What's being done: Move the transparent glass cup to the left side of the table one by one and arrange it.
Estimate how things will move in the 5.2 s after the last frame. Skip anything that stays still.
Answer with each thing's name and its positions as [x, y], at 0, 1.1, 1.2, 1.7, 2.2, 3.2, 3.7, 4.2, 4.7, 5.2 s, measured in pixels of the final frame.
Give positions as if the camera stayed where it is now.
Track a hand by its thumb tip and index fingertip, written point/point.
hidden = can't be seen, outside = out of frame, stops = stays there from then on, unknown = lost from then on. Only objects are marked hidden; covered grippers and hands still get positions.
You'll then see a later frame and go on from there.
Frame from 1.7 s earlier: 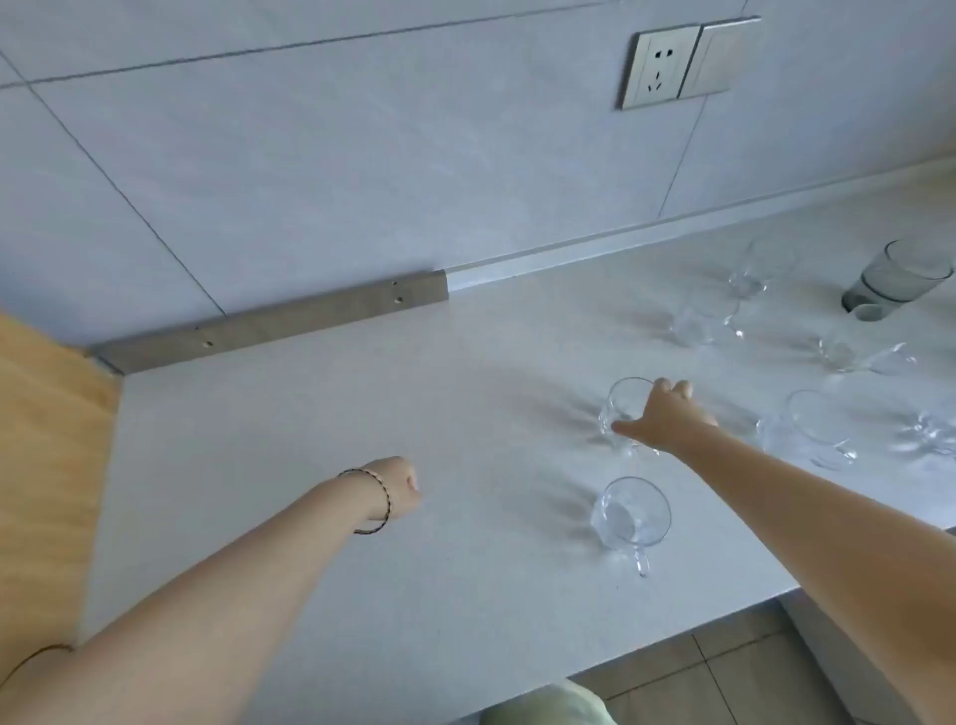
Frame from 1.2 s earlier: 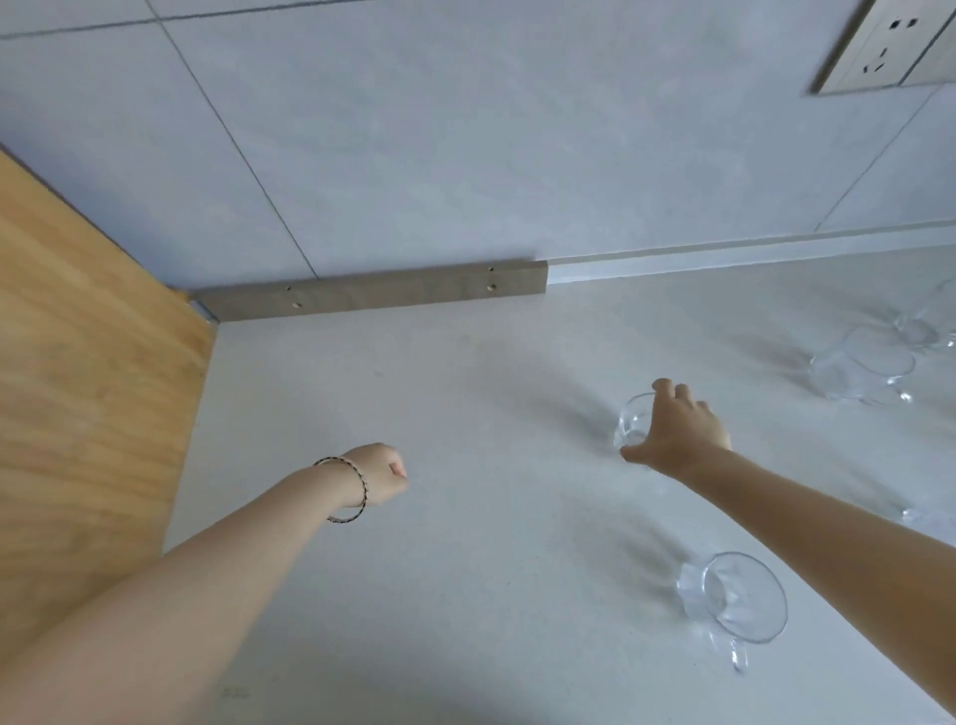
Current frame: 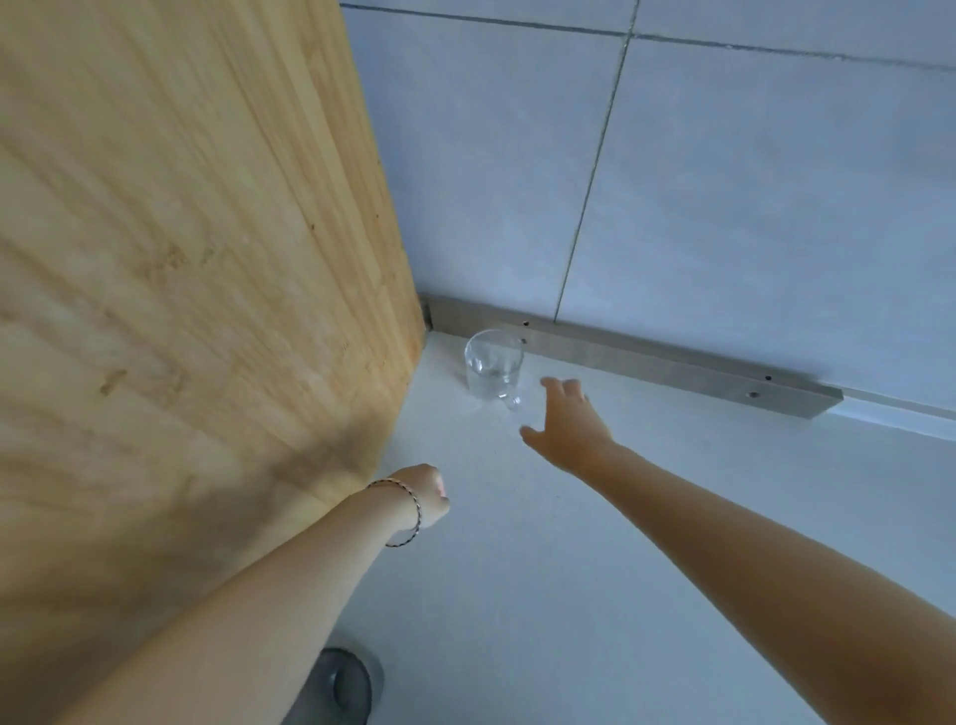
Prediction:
gray ribbed glass tumbler: [332, 689] [444, 676] [515, 631] [604, 429] [609, 385] stops
clear glass mug: hidden hidden hidden hidden hidden outside [745, 459] [705, 417] stops
left hand: [431, 497]/[434, 499] [353, 601]/[354, 614] [373, 592]/[380, 599] [460, 507]/[469, 509] [461, 511]/[466, 516] [689, 669]/[705, 691] [577, 547]/[585, 561] [594, 535]/[588, 537] [911, 696]/[919, 712] outside
right hand: [521, 425]/[543, 377] outside/[462, 627] [500, 703]/[535, 601] [588, 440]/[639, 402] [599, 421]/[663, 373] outside [731, 466]/[767, 425] [725, 498]/[752, 459] outside outside

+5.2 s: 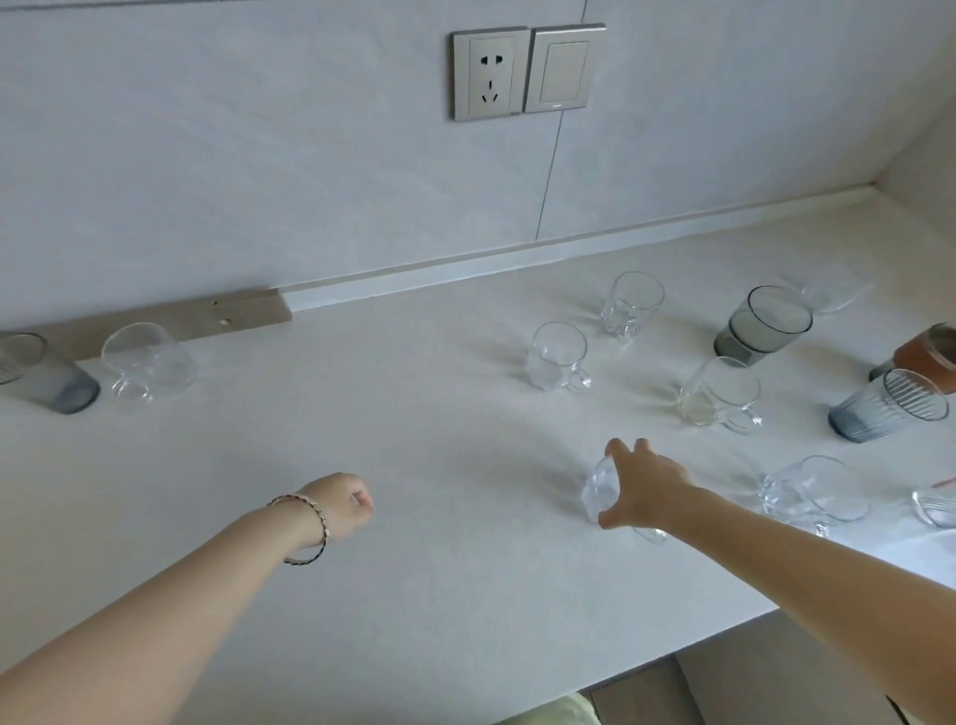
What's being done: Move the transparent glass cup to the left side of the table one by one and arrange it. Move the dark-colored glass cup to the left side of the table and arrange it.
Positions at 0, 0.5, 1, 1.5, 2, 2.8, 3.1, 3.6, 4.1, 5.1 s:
clear glass mug: [609, 492] [350, 389] [252, 333] stops
clear glass mug: [557, 357] [557, 357] [557, 357] [557, 357] [552, 357] [237, 493] [4, 540] outside stops
left hand: [361, 504]/[368, 514] [207, 492]/[221, 500] [144, 472]/[151, 475] [221, 467]/[232, 473] [348, 479]/[355, 484] [13, 651]/[36, 655] outside outside outside [487, 444]/[490, 453]
right hand: [597, 519]/[608, 455] [327, 417]/[347, 353] [226, 350]/[258, 298] [395, 400]/[401, 383] [539, 373]/[573, 317] [193, 541]/[226, 454] outside outside [60, 570]/[109, 532] [705, 414]/[731, 347]

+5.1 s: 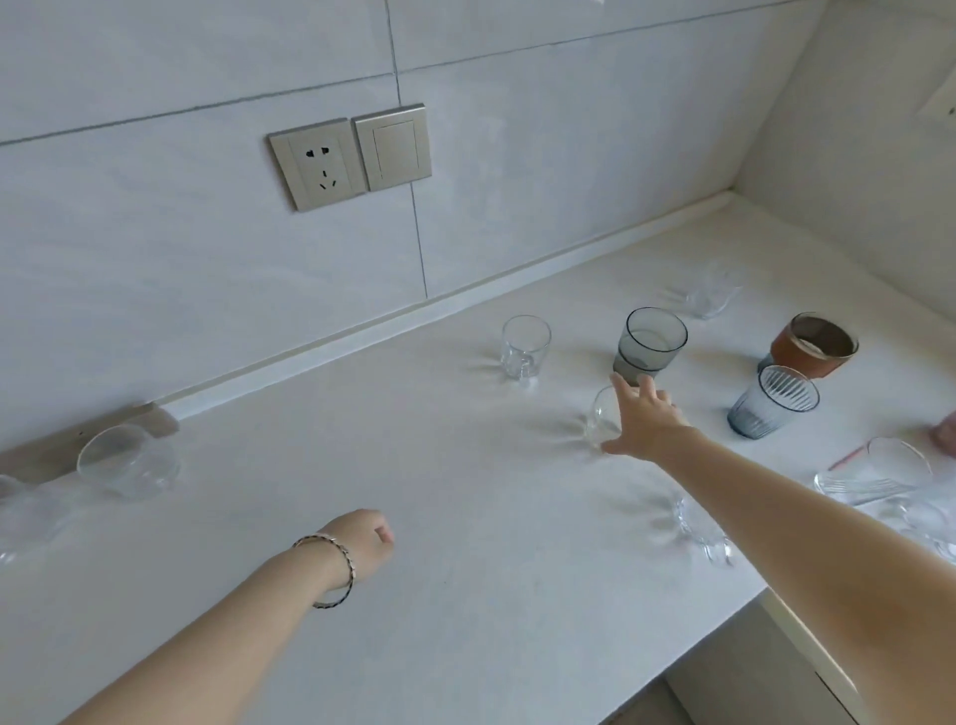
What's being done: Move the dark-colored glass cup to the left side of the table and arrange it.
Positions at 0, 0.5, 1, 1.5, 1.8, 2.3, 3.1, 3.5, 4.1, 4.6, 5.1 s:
yellowish clear glass mug: [606, 417] [556, 438] [187, 606] outside outside outside stops
faceted clear glass mug: [702, 525] [702, 525] hidden hidden hidden hidden [704, 526] [662, 503] [274, 491] [222, 421] [239, 419]
left hand: [386, 532]/[389, 542] [341, 563]/[349, 569] outside outside outside outside [416, 568]/[423, 576] [391, 582]/[402, 594] [122, 655]/[146, 655] [95, 595]/[105, 595] [150, 586]/[169, 585]
right hand: [602, 449]/[615, 377] [551, 470]/[554, 407] [157, 673]/[153, 569] outside outside [38, 712]/[93, 640] [686, 522]/[691, 471] [654, 520]/[644, 464] [263, 511]/[274, 447] [205, 438]/[226, 389] [295, 500]/[326, 455]

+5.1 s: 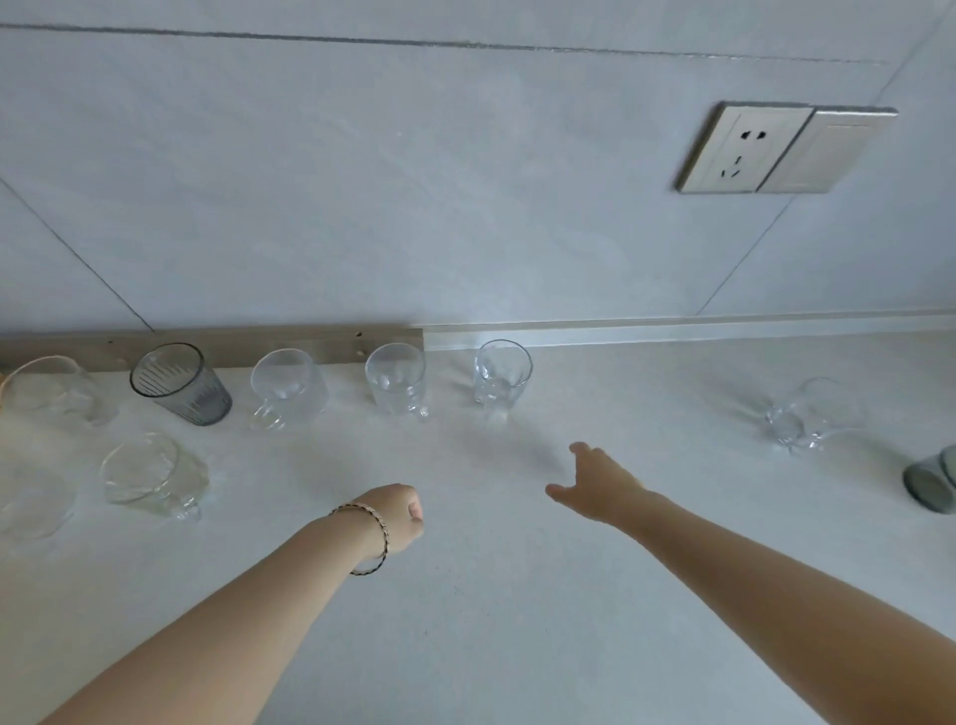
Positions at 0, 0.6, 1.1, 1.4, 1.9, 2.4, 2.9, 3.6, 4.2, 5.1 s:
faceted clear glass mug: [814, 416] [814, 416] [796, 409] [760, 451] [501, 547] [252, 489] [261, 480] stops
smoky green glass tumbler: [932, 480] [932, 480] [932, 480] [932, 480] [932, 480] [932, 480] [932, 480] [932, 480] [902, 462] [574, 510]
left hand: [413, 513]/[418, 516] [687, 555]/[680, 562] [662, 556]/[668, 564] [634, 563]/[641, 570] [371, 647]/[380, 649] [103, 686]/[104, 700] [168, 643]/[157, 650] [683, 549]/[688, 566] [838, 542]/[832, 552] [460, 616]/[475, 631]
right hand: [546, 485]/[572, 446] [862, 449]/[846, 423] [796, 428]/[813, 375] [773, 482]/[757, 411] [507, 592]/[476, 502] [233, 528]/[244, 444] [276, 534]/[307, 457] [939, 581]/[925, 561] outside [587, 566]/[609, 465]

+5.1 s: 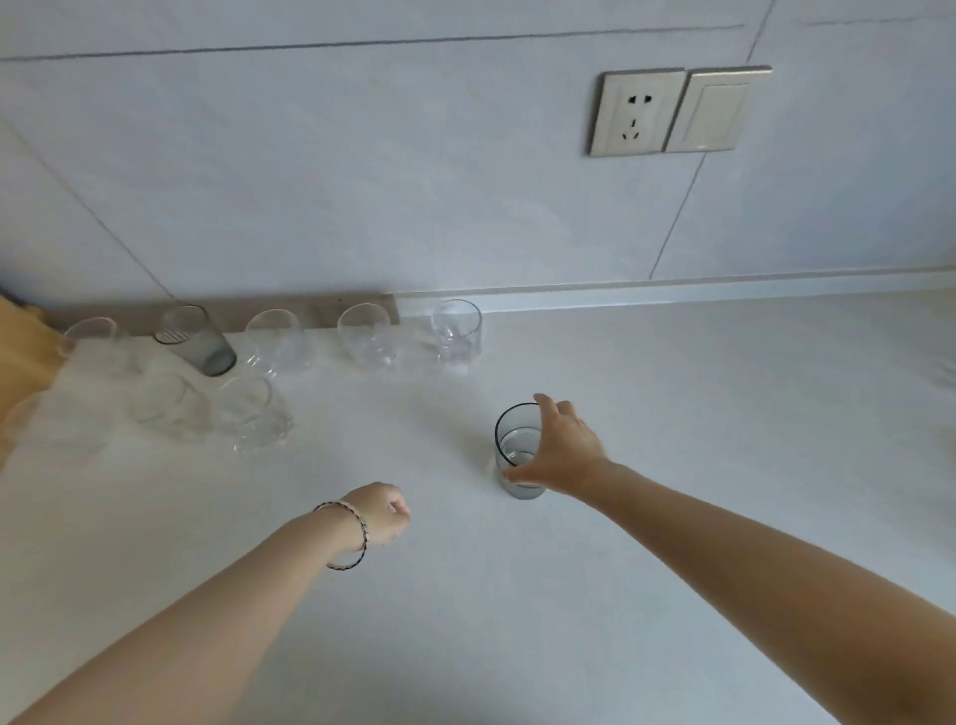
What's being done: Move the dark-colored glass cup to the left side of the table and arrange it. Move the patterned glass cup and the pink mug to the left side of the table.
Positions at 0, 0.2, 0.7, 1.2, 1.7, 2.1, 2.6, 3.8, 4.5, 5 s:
smoky green glass tumbler: [521, 448] [422, 433] [349, 397] stops
blue-gray ribbed glass tumbler: outside outside outside outside outside outside outside [442, 394] [450, 403] [450, 403]
left hand: [399, 514]/[407, 522] [281, 517]/[286, 527] [212, 525]/[218, 533] [369, 484]/[373, 497] [747, 521]/[760, 538] [850, 550]/[874, 568] [758, 528]/[770, 542] [354, 493]/[364, 499] [775, 519]/[776, 530] [912, 583]/[912, 597]
right hand: [501, 472]/[533, 395] [388, 453]/[431, 382] [312, 418]/[363, 349] [501, 490]/[508, 474] outside/[941, 554] outside outside [426, 422]/[474, 357] outside outside

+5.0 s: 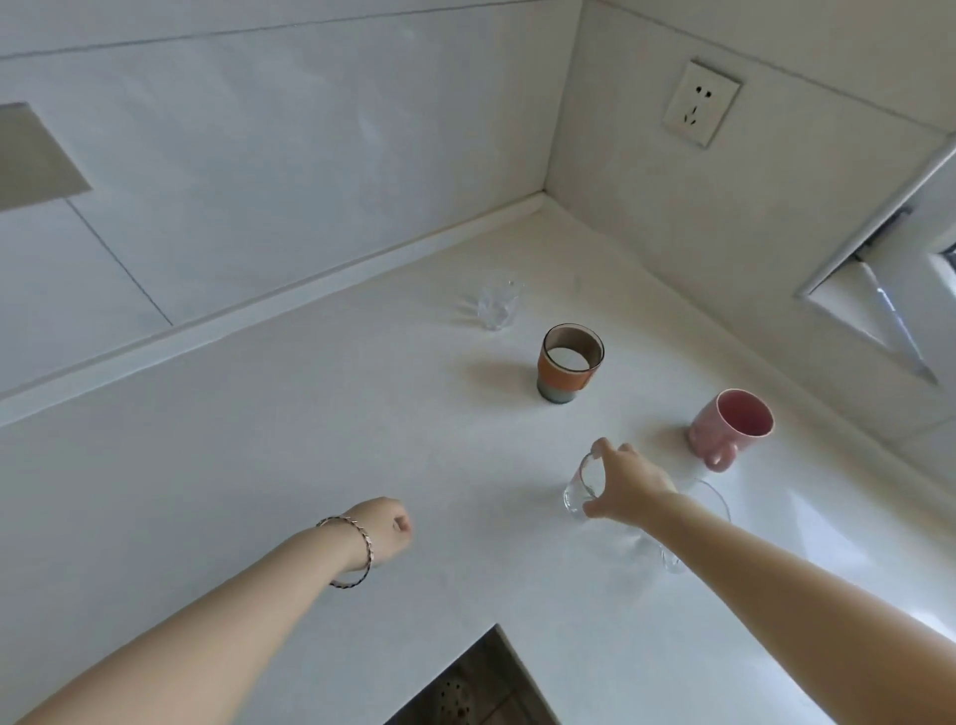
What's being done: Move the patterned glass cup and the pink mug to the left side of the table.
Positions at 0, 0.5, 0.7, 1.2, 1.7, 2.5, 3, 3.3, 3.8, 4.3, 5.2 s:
clear glass with red print: [587, 484] [351, 497] [139, 608] outside outside outside outside hidden hidden hidden hidden
clear glass mug: [692, 523] [692, 523] [692, 523] [692, 523] [692, 523] [692, 523] [692, 523] [692, 523] [692, 523] [692, 523] [409, 490]
left hand: [401, 526]/[408, 536] [179, 642]/[187, 646] outside outside unknown
right hand: [583, 507]/[594, 455] [346, 526]/[358, 455] [149, 646]/[154, 552] outside outside outside outside outside [517, 649]/[531, 618] [680, 542]/[735, 502] [406, 537]/[380, 457]

